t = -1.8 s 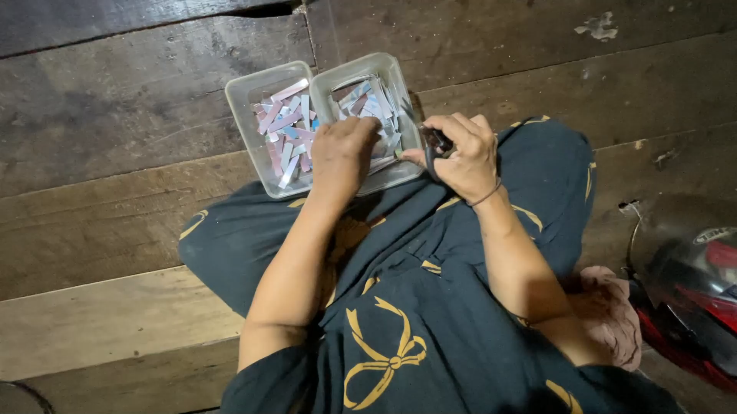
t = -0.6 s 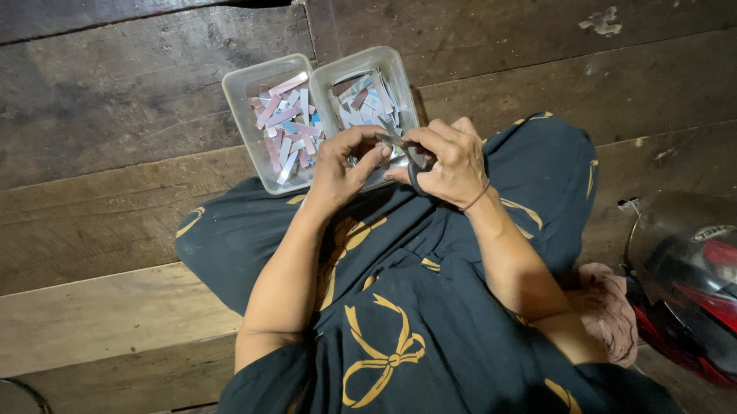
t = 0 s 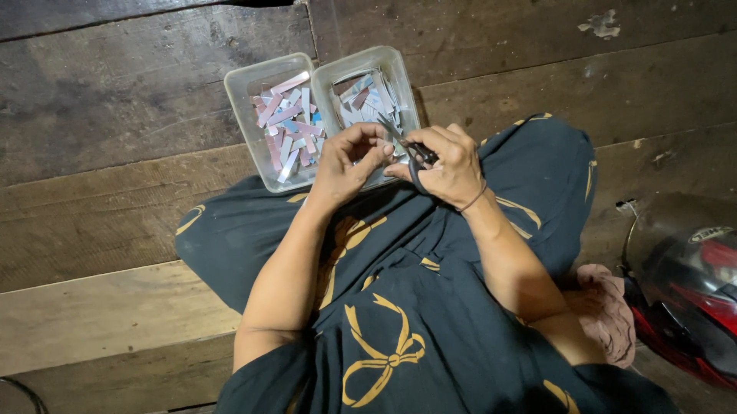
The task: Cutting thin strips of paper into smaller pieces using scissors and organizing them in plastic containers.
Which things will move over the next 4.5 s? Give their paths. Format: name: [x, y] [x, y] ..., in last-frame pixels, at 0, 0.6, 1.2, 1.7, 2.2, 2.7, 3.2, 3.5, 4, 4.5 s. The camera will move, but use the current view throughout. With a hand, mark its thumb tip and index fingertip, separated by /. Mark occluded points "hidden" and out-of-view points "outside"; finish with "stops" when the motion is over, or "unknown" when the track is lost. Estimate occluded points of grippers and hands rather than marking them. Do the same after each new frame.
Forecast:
thin gray paper strip: [386, 143] [378, 135] [372, 143] [372, 143] [370, 144] [368, 144] [373, 136] [373, 144] stops
left hand: [394, 147]/[390, 136] [386, 142]/[381, 107] [375, 147]/[374, 103] [377, 146]/[378, 105] [375, 146]/[380, 107] [375, 145]/[377, 107] [367, 139]/[362, 126] [371, 136]/[371, 118] [382, 144]/[367, 115] [384, 147]/[369, 119]

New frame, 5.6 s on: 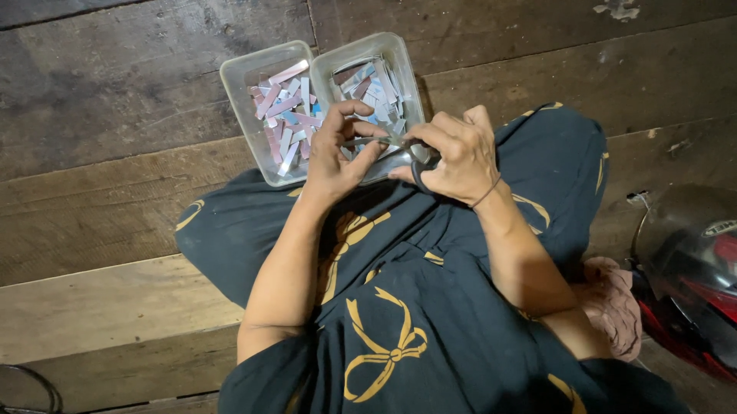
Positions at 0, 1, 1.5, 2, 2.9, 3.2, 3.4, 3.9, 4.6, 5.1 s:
black-handled scissors: [409, 148] [409, 148] [417, 137] [432, 128] [438, 124] [436, 126] [427, 126] [422, 133] [412, 144] [410, 144]
thin gray paper strip: [368, 141] [369, 142] [333, 134] hidden hidden hidden hidden hidden hidden hidden
left hand: [385, 143]/[370, 112] [388, 145]/[370, 117] [356, 133]/[353, 129] [381, 133]/[391, 125] [378, 128]/[385, 116] [376, 137]/[381, 121] [377, 131]/[378, 119] [375, 127]/[383, 104] [385, 134]/[369, 110] [384, 134]/[368, 115]
right hand: [384, 170]/[408, 138] [387, 173]/[409, 142] [394, 155]/[414, 126] [406, 149]/[430, 111] [414, 138]/[435, 109] [413, 140]/[433, 111] [408, 145]/[426, 115] [403, 155]/[421, 120] [391, 165]/[409, 132] [392, 164]/[409, 133]

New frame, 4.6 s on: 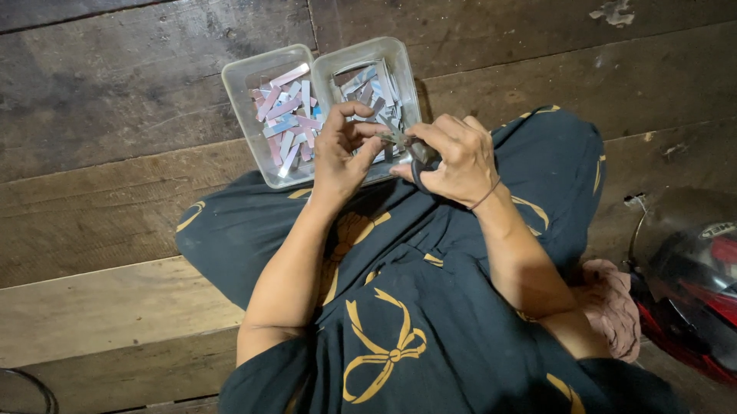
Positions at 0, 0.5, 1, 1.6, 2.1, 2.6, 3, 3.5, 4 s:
black-handled scissors: [411, 146] [409, 146] [410, 146] [424, 136] [414, 150] [414, 151] [414, 151] [422, 149] [420, 145]
right hand: [390, 166]/[408, 134] [391, 166]/[408, 135] [390, 169]/[410, 141] [399, 158]/[421, 132] [394, 172]/[412, 141] [397, 174]/[412, 143] [397, 177]/[413, 151] [394, 173]/[404, 151] [393, 168]/[411, 139]

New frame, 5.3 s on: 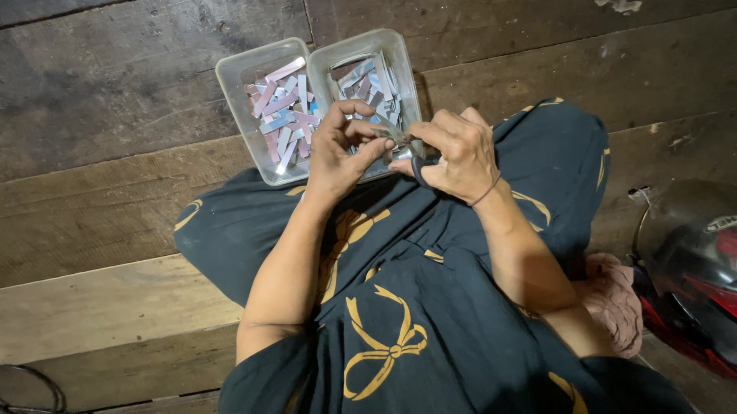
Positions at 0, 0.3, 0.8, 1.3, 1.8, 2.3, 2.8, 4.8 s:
black-handled scissors: [411, 144] [410, 141] [410, 142] [409, 143] [408, 144] [408, 148] [465, 155] hidden
thin gray paper strip: [382, 136] [385, 138] [369, 137] [366, 138] [366, 139] [364, 143] hidden hidden
left hand: [395, 142]/[373, 111] [394, 141]/[377, 119] [387, 134]/[377, 110] [388, 139]/[367, 114] [384, 140]/[361, 112] [378, 144]/[351, 118] [299, 194]/[286, 189] [411, 221]/[403, 205]
right hand: [388, 163]/[409, 136] [390, 162]/[409, 138] [392, 168]/[411, 137] [393, 165]/[411, 136] [390, 166]/[410, 138] [388, 164]/[409, 142] [430, 177]/[461, 134] unknown

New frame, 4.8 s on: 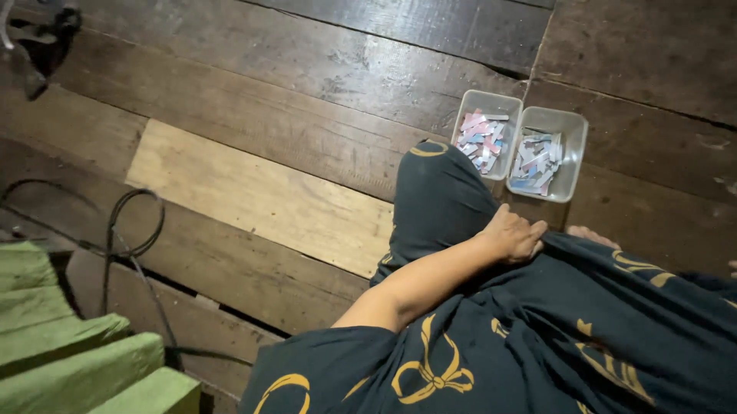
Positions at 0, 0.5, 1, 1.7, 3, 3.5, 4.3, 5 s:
black-handled scissors: hidden hidden outside [582, 168] [624, 182] [599, 168] [584, 173] [585, 174]
left hand: [540, 242]/[533, 232] [531, 243]/[526, 228] [530, 267]/[522, 266] [530, 159]/[535, 151] [585, 162]/[594, 155] [572, 160]/[573, 151] [563, 166]/[562, 148] [566, 166]/[558, 151]

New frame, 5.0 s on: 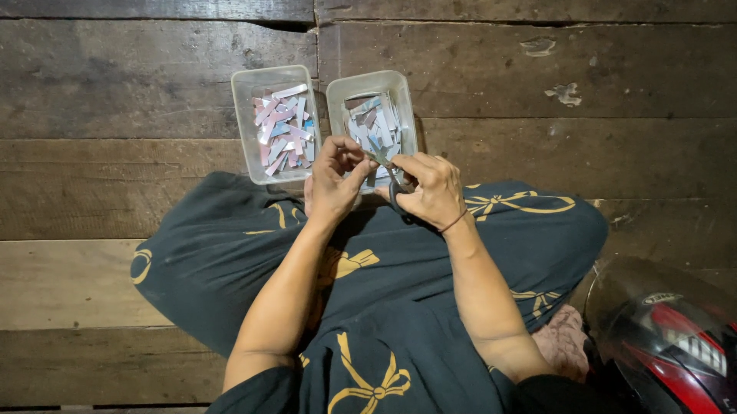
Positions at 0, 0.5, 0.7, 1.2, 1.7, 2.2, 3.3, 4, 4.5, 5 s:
black-handled scissors: [390, 171] [402, 166] [396, 171] [396, 175] [406, 174] [404, 173] [393, 172] [398, 172] stops

